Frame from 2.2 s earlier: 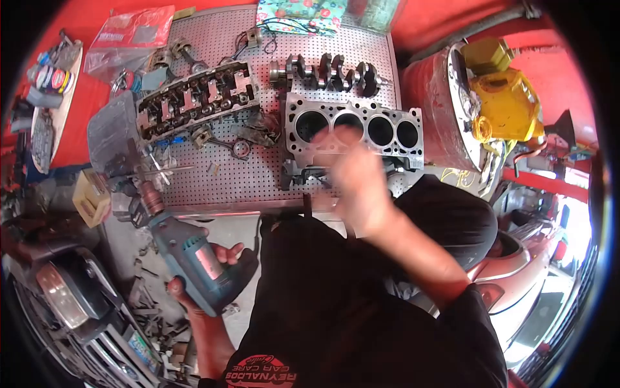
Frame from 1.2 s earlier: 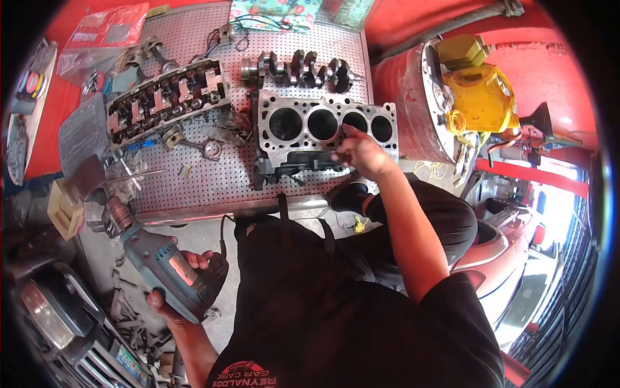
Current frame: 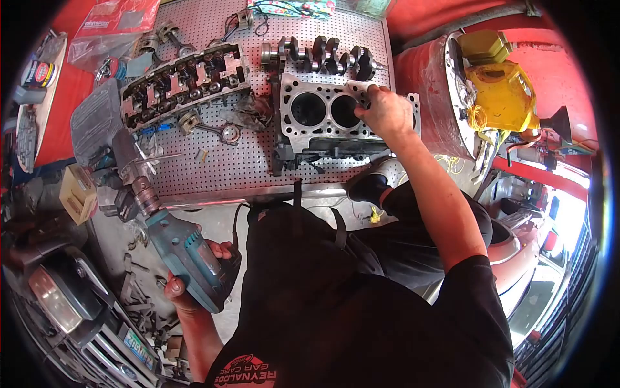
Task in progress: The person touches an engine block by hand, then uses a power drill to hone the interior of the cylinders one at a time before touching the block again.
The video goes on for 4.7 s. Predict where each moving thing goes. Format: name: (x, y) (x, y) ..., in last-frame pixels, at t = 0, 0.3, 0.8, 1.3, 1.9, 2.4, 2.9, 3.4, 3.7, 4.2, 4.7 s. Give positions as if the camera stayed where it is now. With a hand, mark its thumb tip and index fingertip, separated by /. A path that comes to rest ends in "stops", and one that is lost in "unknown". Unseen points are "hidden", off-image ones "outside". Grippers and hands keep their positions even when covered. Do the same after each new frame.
teal power drill with honing attachment: (181, 248) (178, 252) (182, 265) (182, 264) (178, 254) (179, 251) (183, 250) (297, 207) (322, 154) (350, 107) (368, 96)
left hand: (176, 284)/(199, 223) (172, 285)/(193, 227) (179, 294)/(195, 243) (179, 295)/(197, 247) (174, 284)/(191, 233) (175, 279)/(196, 236) (184, 280)/(204, 241) (284, 248)/(274, 193) (280, 257)/(266, 175) (326, 163)/(318, 141) (367, 134)/(360, 128)
right hand: (359, 111)/(372, 97) (389, 117)/(358, 109) (383, 106)/(359, 105) (383, 107)/(360, 106) (384, 111)/(358, 108) (383, 113)/(359, 110) (387, 129)/(368, 120) (298, 198)/(292, 193) (329, 166)/(361, 121) (335, 142)/(375, 88) (343, 122)/(380, 81)

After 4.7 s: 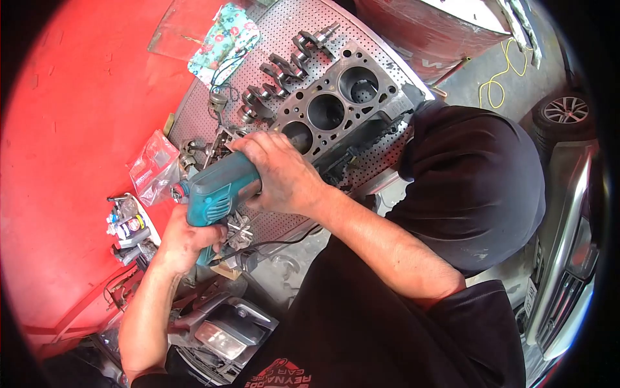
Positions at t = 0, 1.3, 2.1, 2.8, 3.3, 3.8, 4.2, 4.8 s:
teal power drill with honing attachment: (229, 179) (232, 150) (218, 153) (220, 157) (231, 152) (236, 157) (256, 153) (270, 146)
left hand: (221, 233)/(225, 224) (215, 202)/(221, 182) (197, 208)/(206, 195) (204, 209)/(212, 183) (220, 201)/(224, 182) (225, 205)/(233, 188) (256, 193)/(258, 187) (272, 181)/(274, 175)
right hand: (248, 196)/(236, 144) (251, 172)/(248, 118) (238, 179)/(232, 118) (240, 178)/(231, 120) (248, 174)/(244, 117) (247, 174)/(236, 119) (269, 168)/(266, 121) (282, 165)/(282, 117)

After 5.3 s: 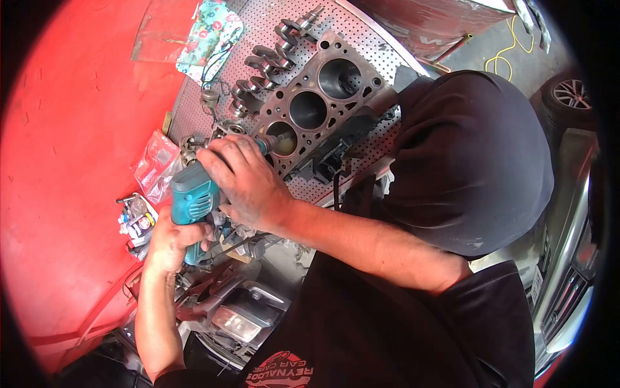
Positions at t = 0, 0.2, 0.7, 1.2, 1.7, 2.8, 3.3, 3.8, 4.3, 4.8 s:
teal power drill with honing attachment: (209, 184) (201, 191) (199, 188) (201, 187) (205, 187) (201, 188) (201, 194) (205, 195) (204, 189) (222, 176)
left hand: (205, 233)/(208, 213) (197, 238)/(202, 222) (198, 237)/(203, 219) (197, 235)/(204, 216) (201, 235)/(205, 214) (199, 236)/(204, 219) (196, 241)/(202, 226) (201, 240)/(205, 228) (203, 235)/(205, 227) (216, 218)/(223, 210)
right hand: (225, 201)/(201, 152) (220, 205)/(192, 157) (220, 202)/(191, 153) (220, 202)/(192, 152) (225, 200)/(199, 152) (222, 197)/(195, 153) (219, 190)/(195, 158) (221, 195)/(198, 162) (222, 198)/(198, 154) (235, 185)/(218, 141)

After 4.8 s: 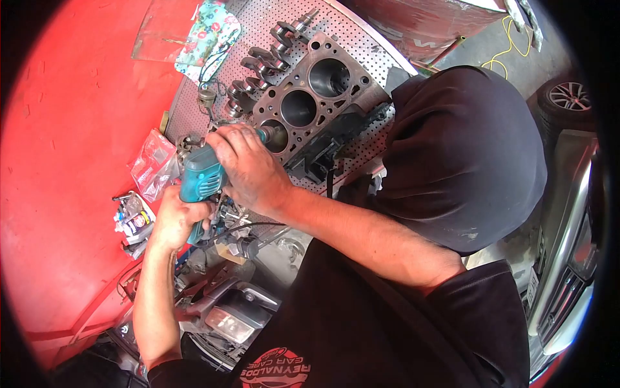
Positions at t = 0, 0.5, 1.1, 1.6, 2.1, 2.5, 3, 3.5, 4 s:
teal power drill with honing attachment: (213, 169) (240, 153) (235, 155) (202, 183) (183, 202) (195, 190) (206, 179) (220, 163) (245, 148)
left hand: (207, 210)/(214, 203) (240, 186)/(242, 185) (235, 187)/(239, 185) (197, 228)/(201, 221) (185, 244)/(186, 232) (193, 234)/(196, 227) (200, 224)/(205, 216) (219, 201)/(221, 197) (245, 178)/(244, 180)
right hand: (226, 178)/(210, 134) (255, 168)/(247, 122) (248, 167)/(240, 125) (216, 196)/(194, 151) (202, 205)/(172, 168) (211, 202)/(184, 156) (220, 193)/(197, 147) (232, 177)/(218, 131) (256, 165)/(250, 118)

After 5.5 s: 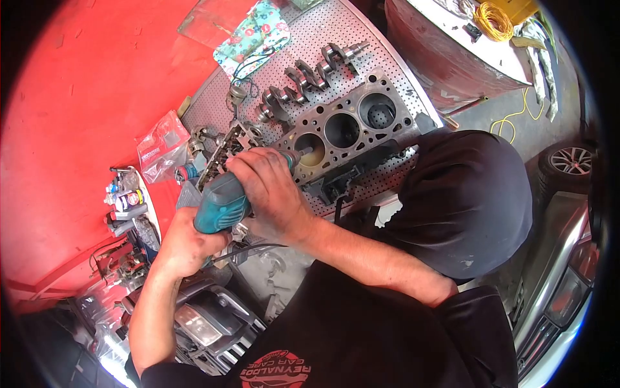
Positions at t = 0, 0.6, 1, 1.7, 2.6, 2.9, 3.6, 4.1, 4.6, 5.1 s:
teal power drill with honing attachment: (232, 194) (248, 175) (274, 160) (284, 154) (237, 186) (231, 190) (240, 180) (238, 177) (246, 172) (274, 160)
left hand: (224, 241)/(227, 232) (240, 213)/(242, 209) (266, 194)/(265, 192) (279, 183)/(278, 183) (225, 231)/(228, 222) (222, 233)/(222, 229) (230, 222)/(233, 217) (227, 220)/(229, 213) (235, 212)/(237, 208) (269, 192)/(269, 189)
right hand: (242, 212)/(229, 161) (259, 192)/(254, 140) (279, 179)/(286, 131) (287, 173)/(298, 127) (249, 198)/(239, 153) (240, 203)/(230, 154) (249, 197)/(243, 146) (247, 195)/(240, 143) (254, 190)/(251, 138) (281, 177)/(289, 131)

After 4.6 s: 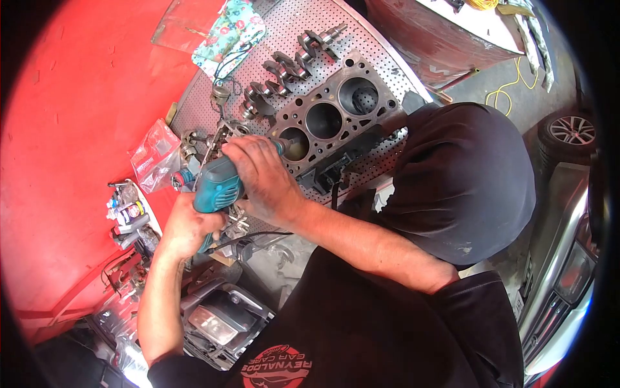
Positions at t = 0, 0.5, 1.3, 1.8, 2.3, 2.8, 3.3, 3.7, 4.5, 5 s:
teal power drill with honing attachment: (227, 179) (257, 161) (228, 180) (207, 199) (214, 189) (225, 181) (255, 162) (265, 155) (232, 181) (214, 195)
left hand: (222, 220)/(224, 215) (255, 194)/(255, 191) (220, 219)/(226, 213) (197, 243)/(205, 229) (210, 232)/(211, 226) (216, 222)/(219, 219) (252, 195)/(253, 193) (263, 188)/(265, 182) (227, 220)/(229, 217) (209, 239)/(211, 228)
right hand: (239, 194)/(224, 146) (266, 177)/(266, 130) (238, 192)/(225, 150) (216, 200)/(201, 167) (225, 199)/(210, 158) (234, 196)/(222, 149) (264, 177)/(263, 132) (274, 175)/(276, 125) (243, 197)/(231, 152) (224, 203)/(208, 162)

